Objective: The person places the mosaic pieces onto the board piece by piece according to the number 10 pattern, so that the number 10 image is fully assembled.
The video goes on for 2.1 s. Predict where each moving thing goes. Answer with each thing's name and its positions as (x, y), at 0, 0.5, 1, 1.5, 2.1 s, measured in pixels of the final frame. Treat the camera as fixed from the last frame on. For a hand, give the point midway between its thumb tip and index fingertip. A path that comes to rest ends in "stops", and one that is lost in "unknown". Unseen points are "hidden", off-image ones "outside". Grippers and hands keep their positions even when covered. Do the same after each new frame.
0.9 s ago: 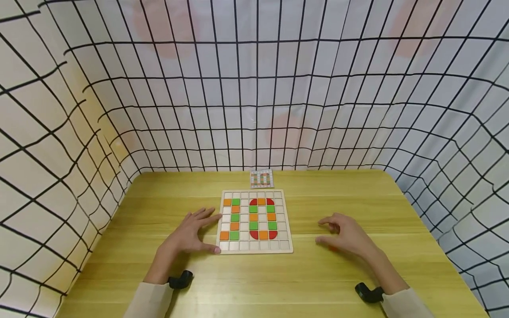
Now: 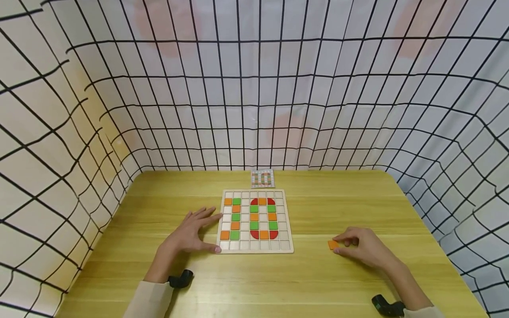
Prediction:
orange square mosaic tile: (333, 245) (328, 238) (308, 226) (279, 225) hidden
right hand: (336, 245) (329, 239) (311, 228) (283, 228) unknown

